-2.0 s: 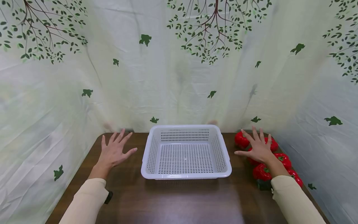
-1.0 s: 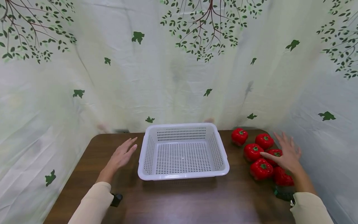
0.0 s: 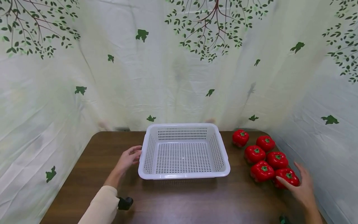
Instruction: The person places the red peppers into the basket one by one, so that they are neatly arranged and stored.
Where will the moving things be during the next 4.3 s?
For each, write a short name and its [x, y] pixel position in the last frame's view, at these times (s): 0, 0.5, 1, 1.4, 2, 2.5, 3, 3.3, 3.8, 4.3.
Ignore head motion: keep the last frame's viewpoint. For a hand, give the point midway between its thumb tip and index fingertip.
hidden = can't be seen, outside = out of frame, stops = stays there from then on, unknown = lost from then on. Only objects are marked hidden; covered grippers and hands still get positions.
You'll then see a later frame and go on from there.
red bell pepper: [286, 178] [286, 179] [287, 179] [287, 179] [294, 178] [295, 168] [277, 154] [263, 148] [245, 144] [228, 138]
right hand: [283, 168] [281, 172] [283, 174] [282, 176] [291, 174] [292, 166] [274, 153] [260, 147] [241, 142] [226, 135]

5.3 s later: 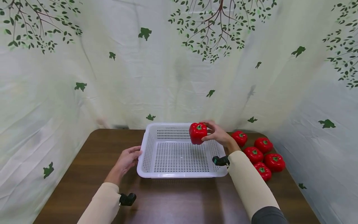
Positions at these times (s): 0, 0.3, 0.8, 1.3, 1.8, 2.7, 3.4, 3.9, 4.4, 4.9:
red bell pepper: [198, 133] [190, 134] [178, 136] [169, 138] [164, 139] [160, 140] stops
right hand: [195, 130] [187, 131] [175, 133] [166, 136] [161, 137] [157, 137] [161, 138] [168, 137] [180, 139] [195, 142]

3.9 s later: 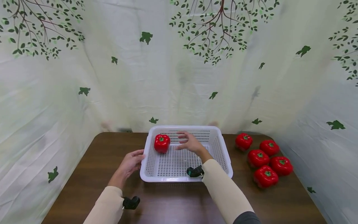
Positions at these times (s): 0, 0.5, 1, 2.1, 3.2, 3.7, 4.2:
right hand: [171, 140] [182, 142] [198, 145] [247, 156] [262, 169] [262, 171] [263, 173]

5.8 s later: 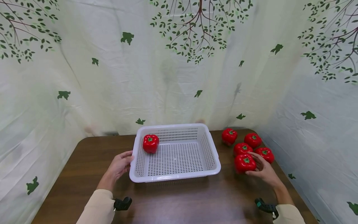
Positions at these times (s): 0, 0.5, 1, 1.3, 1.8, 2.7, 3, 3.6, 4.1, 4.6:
red bell pepper: [245, 163] [240, 158] [233, 150] [229, 146] [220, 139] [199, 137] [192, 138] [180, 140] [174, 140] [170, 140]
right hand: [242, 161] [237, 155] [230, 148] [226, 143] [217, 136] [196, 134] [189, 134] [177, 137] [170, 136] [166, 138]

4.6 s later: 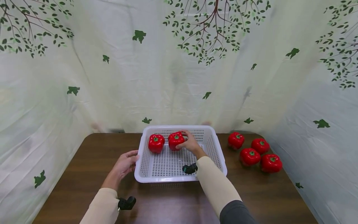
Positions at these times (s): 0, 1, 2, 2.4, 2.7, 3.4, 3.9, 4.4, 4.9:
right hand: [173, 138] [173, 139] [195, 142] [209, 145] [224, 147] [258, 154] [271, 155] [267, 157] [265, 157]

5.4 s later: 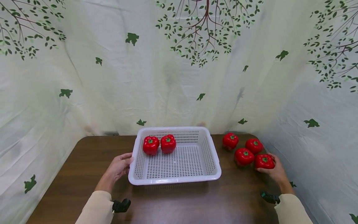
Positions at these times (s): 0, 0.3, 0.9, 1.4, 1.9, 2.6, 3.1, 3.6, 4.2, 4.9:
red bell pepper: [265, 162] [267, 165] [271, 168] [268, 166] [260, 159] [241, 151] [226, 142] [212, 137] [198, 138] [189, 141]
right hand: [258, 160] [261, 162] [267, 164] [262, 161] [254, 153] [233, 146] [219, 138] [205, 134] [191, 134] [184, 137]

